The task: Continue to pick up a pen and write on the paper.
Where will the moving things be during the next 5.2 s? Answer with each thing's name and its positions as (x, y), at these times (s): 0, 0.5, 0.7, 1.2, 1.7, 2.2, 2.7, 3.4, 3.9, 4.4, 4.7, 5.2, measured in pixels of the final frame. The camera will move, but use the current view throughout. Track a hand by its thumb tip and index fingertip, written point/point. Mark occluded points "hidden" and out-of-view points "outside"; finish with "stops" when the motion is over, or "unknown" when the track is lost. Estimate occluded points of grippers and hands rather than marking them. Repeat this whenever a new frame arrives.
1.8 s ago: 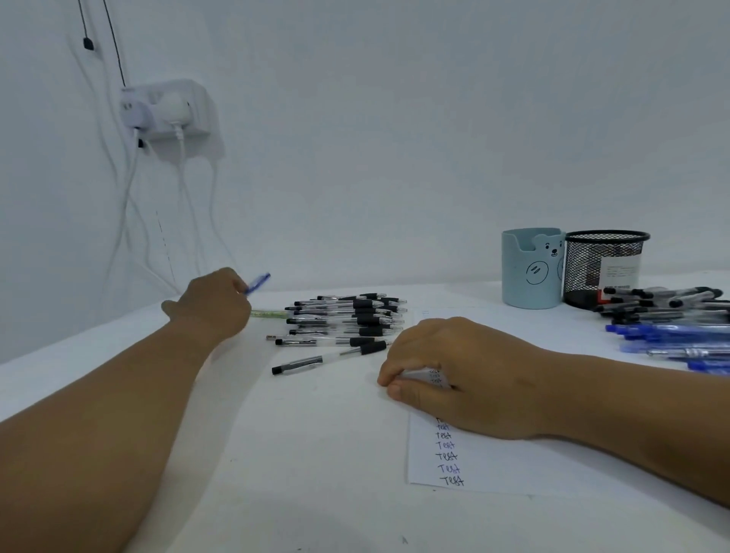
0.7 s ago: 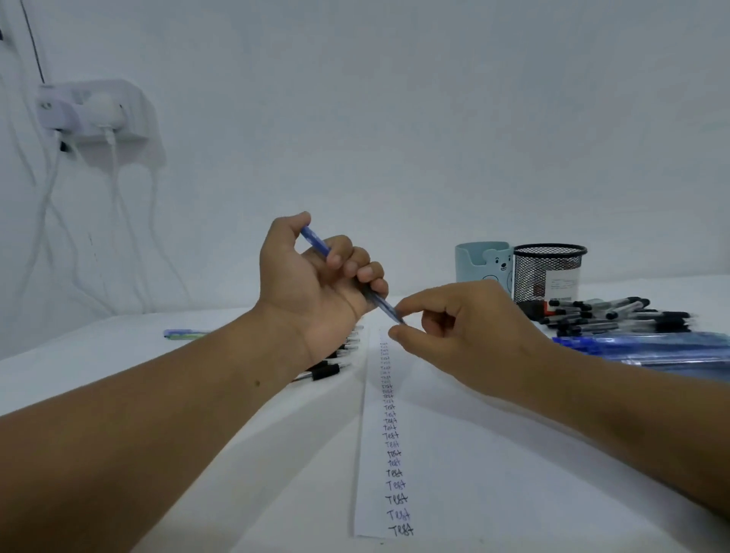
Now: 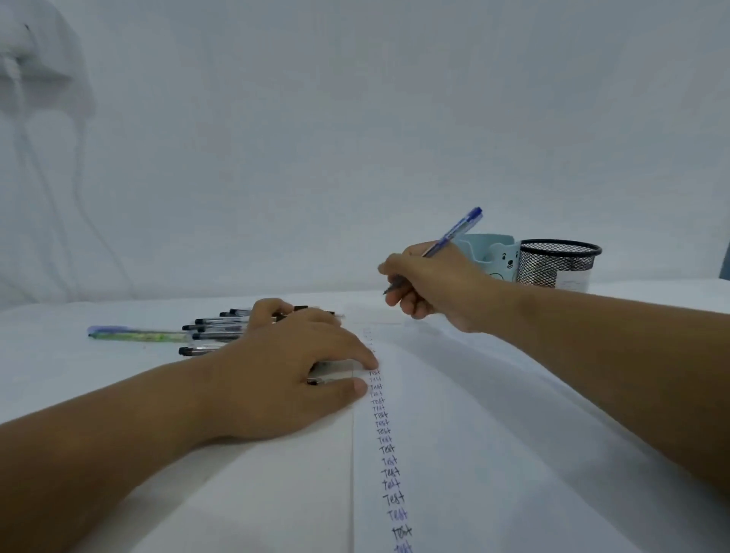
blue retractable pen: (433, 250) (413, 276) (409, 278) (410, 278) (410, 277) (411, 277) (413, 277) (408, 248) (393, 243) (401, 184) (614, 304) (689, 366)
left hand: (368, 380)/(383, 359) (368, 381)/(383, 360) (367, 382)/(383, 360) (363, 382)/(382, 357) (365, 382)/(382, 358) (366, 381)/(384, 357) (364, 380)/(382, 358) (361, 374)/(377, 359) (370, 359)/(356, 370) (387, 356)/(355, 375) (390, 367)/(372, 379) (368, 339)/(364, 357)
right hand: (383, 272)/(397, 280) (367, 294)/(395, 305) (369, 299)/(396, 307) (371, 302)/(393, 309) (378, 304)/(395, 308) (381, 305)/(399, 309) (382, 303)/(400, 307) (382, 247)/(397, 255) (396, 249)/(395, 266) (405, 198)/(398, 198) (617, 310)/(604, 301) (704, 387)/(672, 357)

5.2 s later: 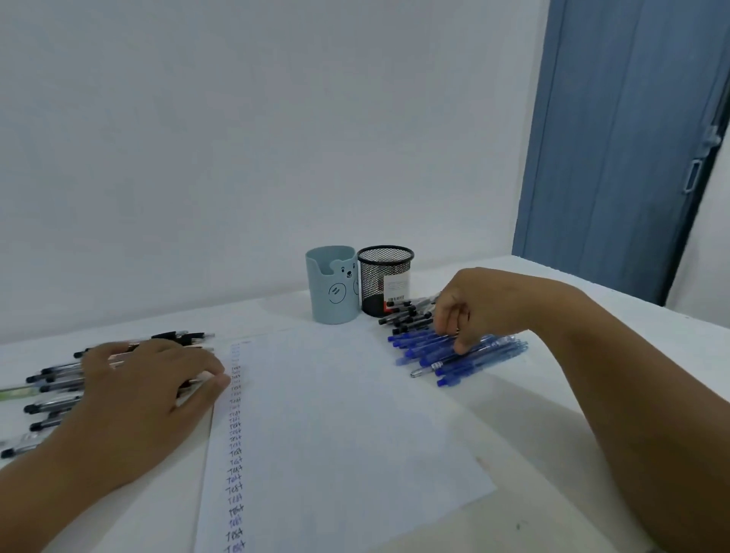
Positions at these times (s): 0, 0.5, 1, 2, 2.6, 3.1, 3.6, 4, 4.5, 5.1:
clear pen with black grip: (23, 449) (23, 449) (85, 467) (190, 333) (266, 274) (267, 295) stops
left hand: (217, 368)/(221, 379) (171, 405)/(160, 398) (143, 441)/(109, 450) (126, 339)/(171, 330) (208, 415)/(223, 397) (213, 417)/(209, 407) (211, 416)/(219, 390) stops
right hand: (455, 353)/(438, 337) (315, 375)/(306, 368) (217, 385)/(208, 392) (232, 322)/(230, 322) (248, 298)/(256, 299) (229, 321)/(252, 327) (242, 327)/(255, 328) (239, 328)/(255, 331) (245, 329)/(257, 329) (247, 328)/(260, 327)

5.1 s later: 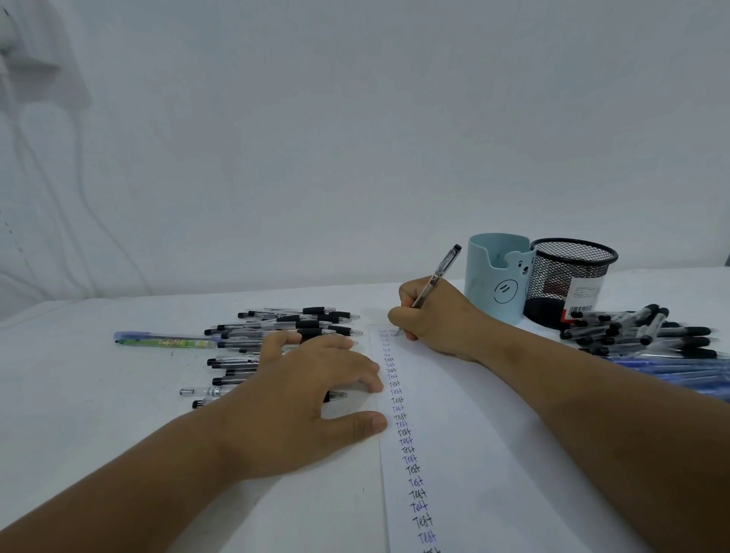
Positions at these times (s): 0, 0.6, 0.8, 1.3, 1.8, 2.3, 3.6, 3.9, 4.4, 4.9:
clear pen with black grip: (430, 286) (429, 286) (436, 284) (403, 229) (462, 244) (626, 313) hidden hidden hidden hidden
left hand: (388, 416)/(381, 388) (387, 418)/(383, 387) (386, 414)/(380, 389) (403, 420)/(377, 393) (421, 418)/(404, 373) (434, 428)/(413, 383) (315, 328)/(327, 328) (166, 338)/(217, 323) (166, 338)/(198, 343) (149, 329)/(174, 331)
right hand: (397, 315)/(414, 318) (398, 316)/(417, 314) (394, 300)/(419, 313) (403, 229)/(392, 252) (447, 235)/(446, 248) (639, 312)/(613, 310) (406, 343)/(386, 343) (353, 365)/(348, 381) (348, 370)/(341, 378) (351, 372)/(344, 378)

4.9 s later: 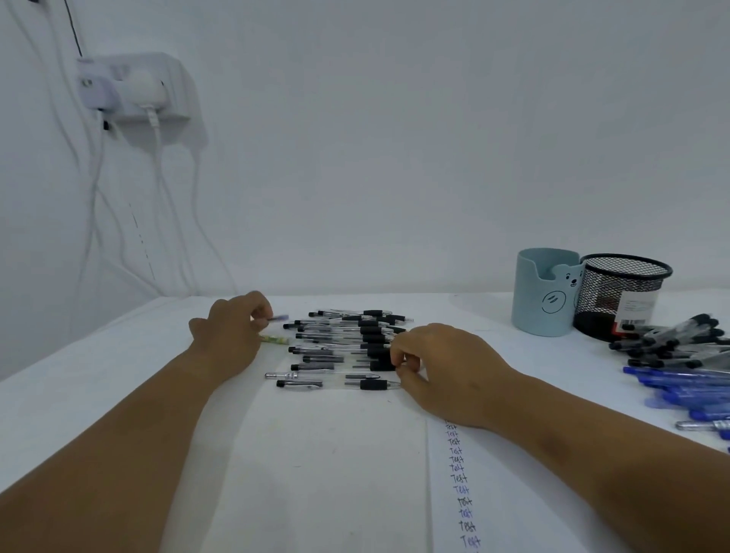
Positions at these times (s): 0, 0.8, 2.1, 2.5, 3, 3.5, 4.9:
light purple ballpoint pen: (262, 320) (405, 315) (489, 286) (480, 294) stops
light purple pen cap: hidden (362, 329) hidden hidden hidden hidden (399, 368)
left hand: (244, 320)/(263, 322) (378, 319)/(382, 339) (444, 396)/(442, 371) (445, 397)/(441, 374) stops
right hand: (407, 362)/(401, 368) (442, 295)/(439, 301) (442, 293)/(457, 307) (440, 319)/(463, 322) (443, 324)/(460, 326) (445, 322)/(460, 324) (448, 322)/(469, 320)

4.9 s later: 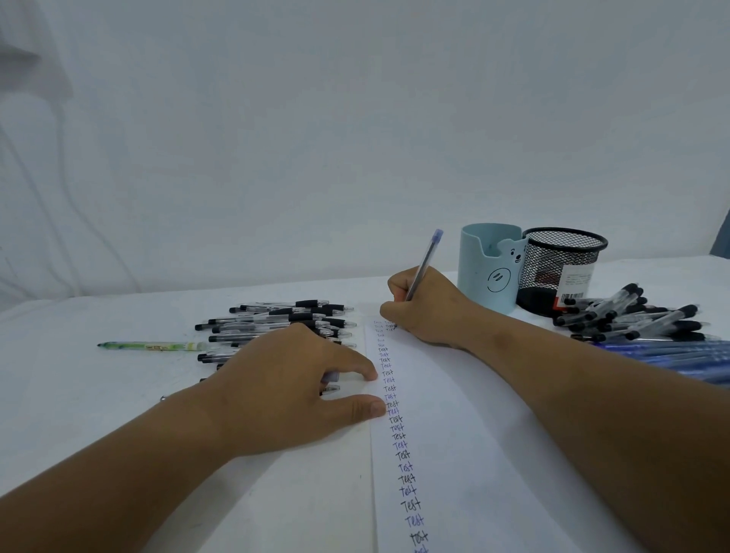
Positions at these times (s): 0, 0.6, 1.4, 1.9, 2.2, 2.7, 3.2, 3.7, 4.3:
light purple ballpoint pen: (419, 277) (466, 111) (493, 305) (446, 330) (449, 334) (510, 248) (624, 299) (694, 351) hidden
light purple pen cap: (330, 377) (331, 363) (353, 339) (369, 350) (374, 354) (494, 305) hidden hidden hidden
clear pen with black grip: hidden hidden (225, 380) (225, 380) (225, 380) (225, 380) (225, 380) (225, 380) (272, 395)
left hand: (391, 404)/(386, 377) (378, 393)/(372, 341) (353, 334)/(362, 311) (362, 347)/(378, 318) (363, 355)/(370, 331) (407, 381)/(411, 345) (425, 391)/(420, 375) (408, 383)/(403, 363) (297, 418)/(296, 390)
right hand: (391, 308)/(413, 304) (410, 61)/(404, 169) (425, 321)/(434, 322) (397, 345)/(402, 345) (398, 353)/(403, 349) (492, 259)/(493, 249) (659, 291)/(624, 291) (666, 332)/(637, 324) (381, 384)/(366, 394)

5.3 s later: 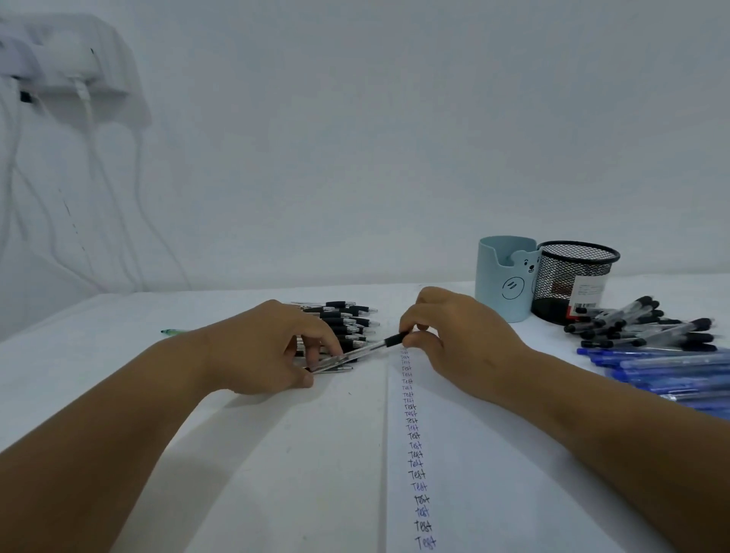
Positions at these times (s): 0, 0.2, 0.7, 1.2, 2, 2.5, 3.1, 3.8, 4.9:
clear pen with black grip: (363, 351) (407, 331) (406, 324) (391, 320) (391, 321) (404, 291) (459, 297) (436, 283) (431, 288)
clear pen with silver ends: (238, 382) (238, 382) (238, 382) (238, 382) (238, 382) (343, 389) (353, 360) (352, 368) (352, 368)
left hand: (317, 378)/(347, 355) (311, 363)/(346, 346) (330, 317)/(343, 305) (339, 314)/(349, 314) (341, 318)/(355, 319) (344, 396)/(359, 352) (380, 363)/(394, 360) stops
right hand: (404, 329)/(399, 332) (418, 322)/(416, 326) (417, 322)/(417, 324) (425, 319)/(422, 319) (425, 317)/(420, 315) (440, 304)/(439, 309) (424, 330)/(426, 332) (384, 307)/(414, 317) (396, 319)/(415, 325)

